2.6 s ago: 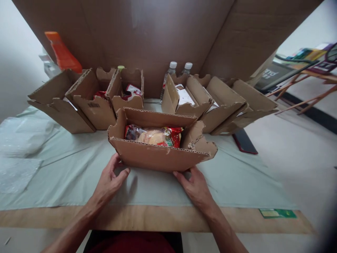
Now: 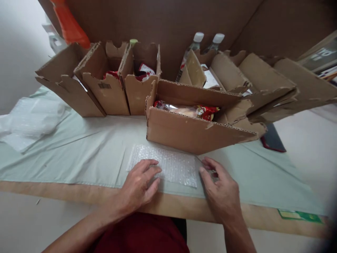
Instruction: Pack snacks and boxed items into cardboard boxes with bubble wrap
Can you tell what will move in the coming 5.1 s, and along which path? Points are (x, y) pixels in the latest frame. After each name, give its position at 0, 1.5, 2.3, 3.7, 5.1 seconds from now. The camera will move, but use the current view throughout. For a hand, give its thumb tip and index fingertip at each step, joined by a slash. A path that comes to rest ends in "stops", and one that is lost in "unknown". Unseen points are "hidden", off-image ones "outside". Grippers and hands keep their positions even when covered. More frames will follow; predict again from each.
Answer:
short bubble wrap sheet: (166, 166) (156, 169) (137, 163) (133, 161) (131, 163)
left hand: (155, 177)/(162, 172) (130, 164)/(131, 152) (112, 197)/(121, 175) (114, 181)/(112, 190) (116, 182)/(119, 174)
right hand: (203, 166)/(202, 159) (186, 172)/(185, 169) (147, 200)/(140, 177) (134, 192)/(128, 187) (134, 177)/(130, 176)

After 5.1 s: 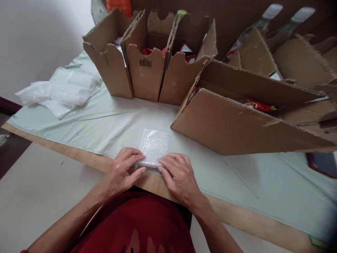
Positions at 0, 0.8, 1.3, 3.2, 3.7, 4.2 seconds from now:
cardboard box with rice cracker packets: (242, 116) (242, 116) (242, 116) (251, 113) (255, 115) (270, 117)
short bubble wrap sheet: (153, 150) (155, 154) (156, 159) (270, 136) (257, 140) hidden
left hand: (142, 165)/(146, 158) (144, 157)/(148, 152) (144, 161)/(143, 150) (217, 126)/(236, 128) (216, 125)/(235, 129) (213, 129)/(246, 121)
right hand: (160, 164)/(156, 162) (161, 166)/(160, 164) (163, 161)/(162, 160) (270, 122)/(280, 133) (252, 133)/(270, 144) unknown

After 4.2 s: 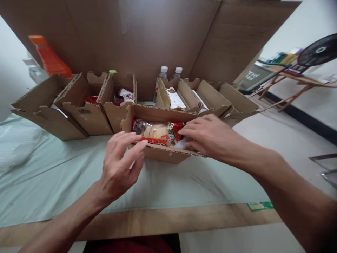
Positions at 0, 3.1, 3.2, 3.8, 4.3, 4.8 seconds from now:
cardboard box with rice cracker packets: (161, 136) (163, 134) (163, 130) (157, 119) (151, 105) (151, 105)
left hand: (137, 152)/(146, 144) (150, 170)/(146, 148) (147, 163)/(147, 147) (149, 150)/(148, 157) (149, 148)/(151, 142) (146, 142)/(145, 130)

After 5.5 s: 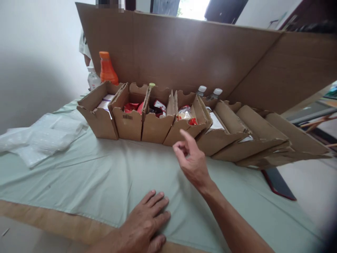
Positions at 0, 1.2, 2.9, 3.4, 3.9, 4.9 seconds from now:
cardboard box with dark red and white pouches: (158, 116) (207, 203) (190, 149) stops
long bubble wrap strip: hidden hidden (44, 140) (45, 133) (55, 168) (175, 238)
left hand: (165, 244)/(172, 216) (147, 205)/(143, 181) (92, 179)/(94, 169) (73, 140)/(66, 133) (68, 171)/(67, 150) (120, 182)/(124, 187)
right hand: (177, 147)/(178, 132) outside/(250, 221) unknown

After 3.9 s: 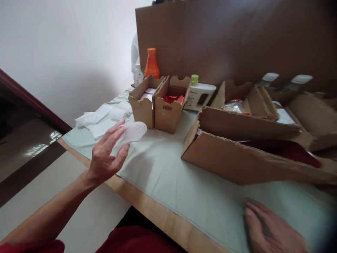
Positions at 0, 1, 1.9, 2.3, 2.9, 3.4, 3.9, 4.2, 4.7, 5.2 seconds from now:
long bubble wrap strip: (129, 134) (224, 218) (203, 187) (200, 191) (175, 194) (170, 174) (164, 166) stops
left hand: (127, 143)/(130, 126) (164, 161)/(166, 166) (163, 178)/(166, 163) (156, 163)/(153, 154) (163, 141)/(169, 133) (144, 214)/(160, 189) (153, 182)/(156, 165) (155, 198)/(159, 184) (155, 183)/(158, 179) (155, 180)/(158, 175)
right hand: (243, 214)/(239, 206) (273, 245)/(257, 241) (230, 224)/(231, 201) (251, 212)/(250, 203) outside/(183, 217) (190, 218)/(176, 202) (174, 203)/(168, 190) (173, 198)/(165, 191) (172, 194)/(167, 186) (172, 193)/(169, 182)

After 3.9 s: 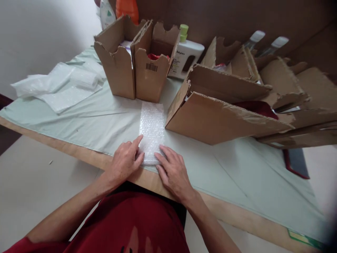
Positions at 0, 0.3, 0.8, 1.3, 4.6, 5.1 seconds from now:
long bubble wrap strip: (152, 134) (150, 135) (150, 136) (152, 139) (266, 117) (216, 117)
left hand: (140, 151)/(142, 136) (142, 165)/(146, 152) (142, 152)/(144, 148) (141, 150)/(144, 144) (190, 118)/(202, 118) (189, 117)/(200, 117)
right hand: (161, 165)/(155, 156) (160, 162)/(152, 157) (159, 159)/(154, 153) (159, 158)/(155, 149) (283, 123)/(273, 119) (234, 121)/(225, 124)

